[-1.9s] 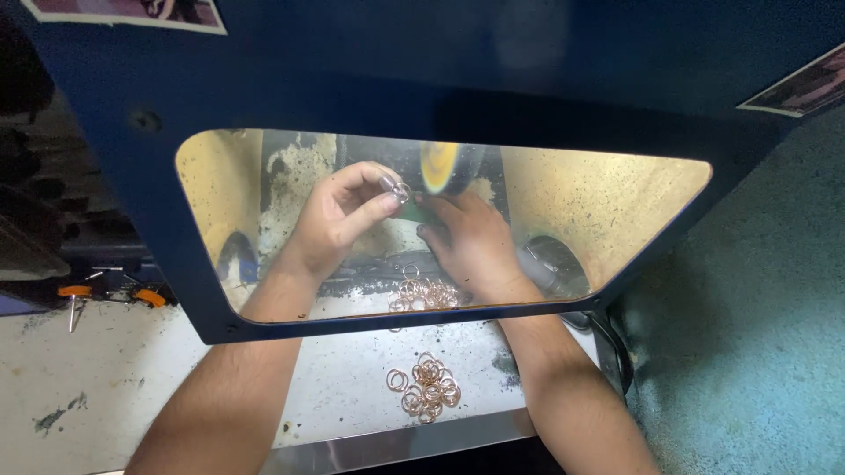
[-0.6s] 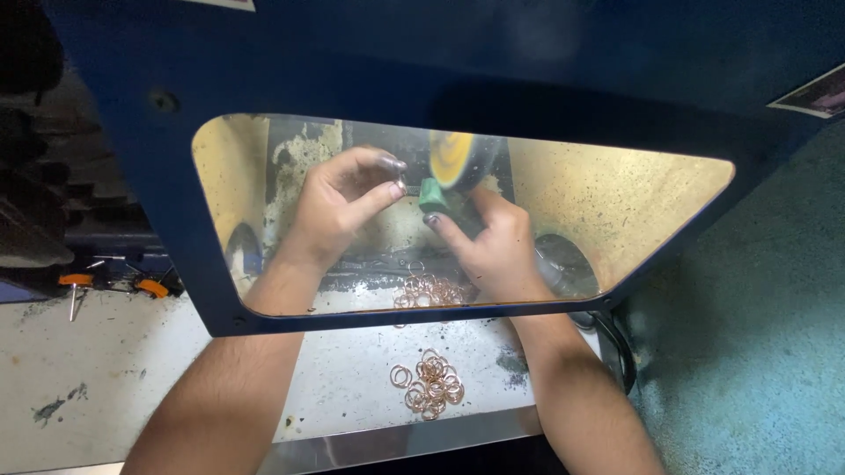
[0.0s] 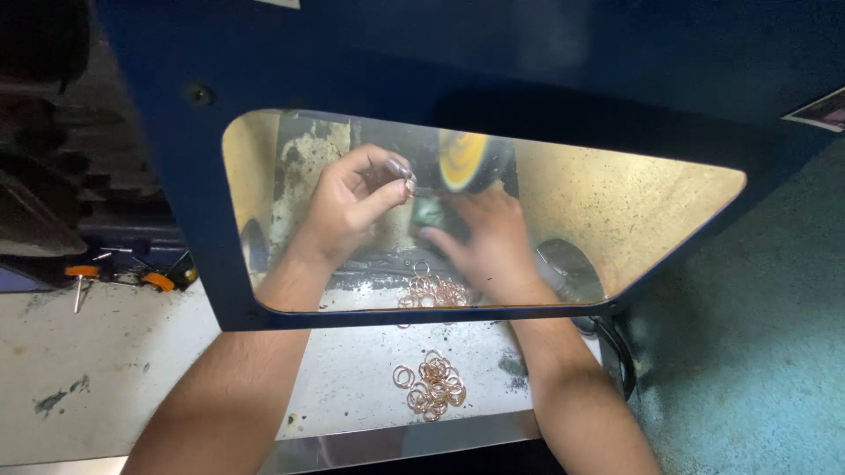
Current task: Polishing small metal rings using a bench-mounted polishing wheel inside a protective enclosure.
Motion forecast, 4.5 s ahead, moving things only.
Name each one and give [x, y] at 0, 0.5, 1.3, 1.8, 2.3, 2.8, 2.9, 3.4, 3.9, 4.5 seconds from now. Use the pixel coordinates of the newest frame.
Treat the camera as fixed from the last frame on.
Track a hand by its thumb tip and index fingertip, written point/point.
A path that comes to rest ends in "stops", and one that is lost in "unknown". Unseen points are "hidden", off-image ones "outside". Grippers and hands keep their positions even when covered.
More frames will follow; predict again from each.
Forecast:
small shiny metal ring: [409, 185] [436, 201] [448, 213] [458, 209] [462, 204] [460, 202] [462, 202] [464, 204] [460, 203] [465, 209]
left hand: [409, 185]/[409, 174] [432, 203]/[425, 198] [446, 209]/[446, 209] [450, 207]/[450, 199] [457, 203]/[462, 205] [454, 200]/[459, 200] [453, 201]/[461, 200] [454, 203]/[459, 203] [453, 202]/[457, 205] [457, 208]/[461, 206]
right hand: [424, 231]/[438, 205] [436, 219]/[447, 204] [450, 218]/[452, 209] [459, 212]/[460, 207] [462, 202]/[461, 196] [458, 204]/[458, 198] [462, 205]/[463, 201] stops

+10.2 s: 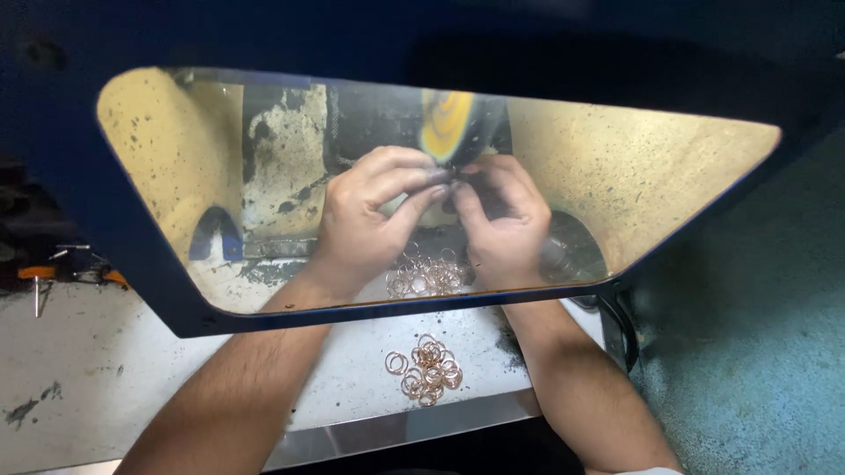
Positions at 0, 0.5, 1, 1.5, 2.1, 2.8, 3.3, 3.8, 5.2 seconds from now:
small shiny metal ring: [453, 175] [456, 176] [453, 174] [441, 193] [431, 166] hidden hidden hidden hidden
left hand: [445, 183]/[448, 180] [444, 181]/[451, 177] [443, 181]/[449, 180] [433, 195]/[434, 178] [425, 167]/[423, 162] [398, 164]/[409, 172] [388, 169]/[403, 185] [383, 165]/[399, 176] [411, 283]/[406, 246]
right hand: [461, 177]/[458, 168] [458, 179]/[460, 173] [459, 178]/[460, 173] [452, 194]/[450, 187] [435, 171]/[427, 175] [439, 232]/[422, 226] [435, 205]/[432, 195] [438, 228]/[413, 241] [461, 292]/[468, 269]

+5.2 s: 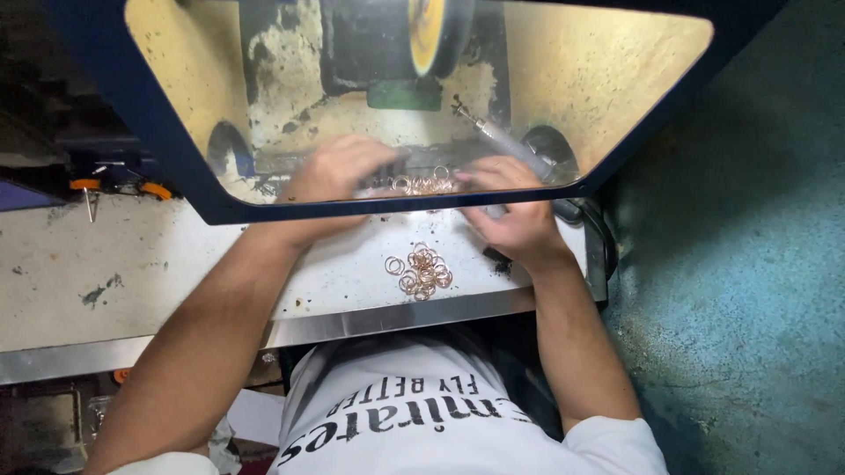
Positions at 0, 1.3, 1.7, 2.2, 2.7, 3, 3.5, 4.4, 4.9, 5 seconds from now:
small shiny metal ring: hidden [440, 117] [430, 128] [428, 132] [429, 132] [429, 137] [427, 141] [429, 138] [434, 119] [433, 105]
left hand: [407, 195]/[402, 162] [430, 123]/[428, 108] [420, 123]/[417, 116] [419, 131]/[420, 124] [423, 139]/[420, 126] [420, 137]/[420, 131] [421, 141]/[423, 135] [423, 143]/[425, 135] [426, 122]/[423, 109] [426, 109]/[422, 98]
right hand: [452, 202]/[458, 180] [438, 128]/[446, 108] [430, 137]/[435, 126] [442, 132]/[442, 123] [439, 133]/[437, 127] [439, 134]/[438, 130] [437, 139]/[438, 133] [435, 136]/[432, 129] [438, 122]/[436, 114] [434, 114]/[434, 107]

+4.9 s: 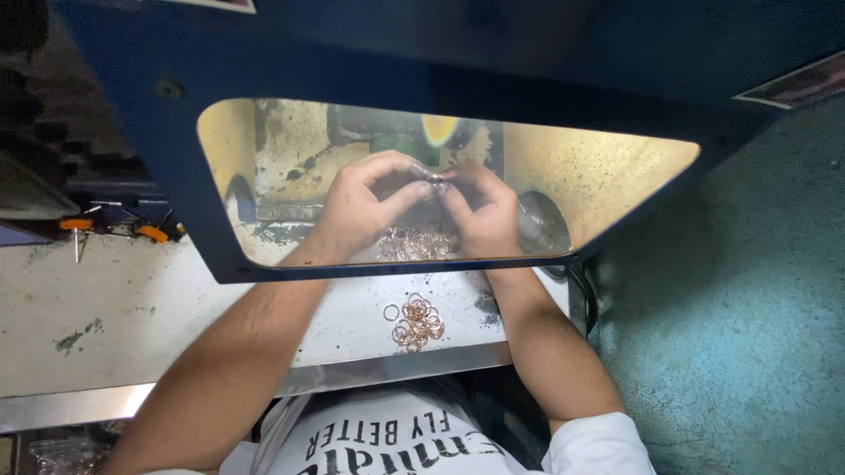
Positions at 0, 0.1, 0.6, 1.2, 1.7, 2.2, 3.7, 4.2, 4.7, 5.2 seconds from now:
small shiny metal ring: [437, 181] [437, 167] [437, 149] [441, 162] [433, 149] [438, 153] [436, 171] [437, 178] stops
left hand: [431, 185]/[428, 173] [431, 173]/[427, 161] [432, 147]/[431, 142] [437, 163]/[435, 151] [430, 150]/[431, 150] [432, 153]/[436, 155] [434, 178]/[433, 164] [432, 183]/[430, 170] [429, 180]/[424, 163] [433, 191]/[430, 177]
right hand: [440, 182]/[438, 174] [436, 175]/[436, 167] [445, 151]/[439, 161] [440, 170]/[439, 169] [436, 154]/[436, 169] [438, 157]/[433, 168] [433, 176]/[435, 175] [443, 175]/[441, 169] [440, 179]/[441, 172] [448, 182]/[445, 176]

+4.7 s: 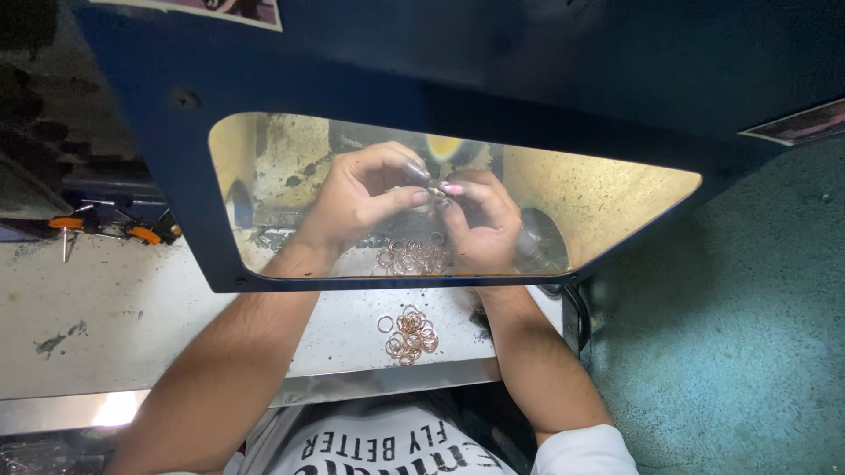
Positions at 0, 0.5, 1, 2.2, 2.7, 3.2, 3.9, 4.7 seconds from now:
small shiny metal ring: [438, 193] [440, 197] [442, 200] [449, 211] [448, 197] [446, 170] [447, 174] [417, 164]
left hand: [430, 194]/[426, 176] [434, 205]/[432, 191] [436, 206]/[432, 195] [440, 212]/[431, 201] [442, 199]/[441, 189] [440, 166]/[441, 162] [439, 171]/[443, 168] [413, 162]/[413, 157]
right hand: [441, 192]/[443, 186] [449, 196]/[446, 190] [447, 195]/[447, 195] [452, 193]/[453, 200] [445, 201]/[446, 195] [452, 174]/[442, 181] [438, 181]/[433, 184] [397, 168]/[411, 154]

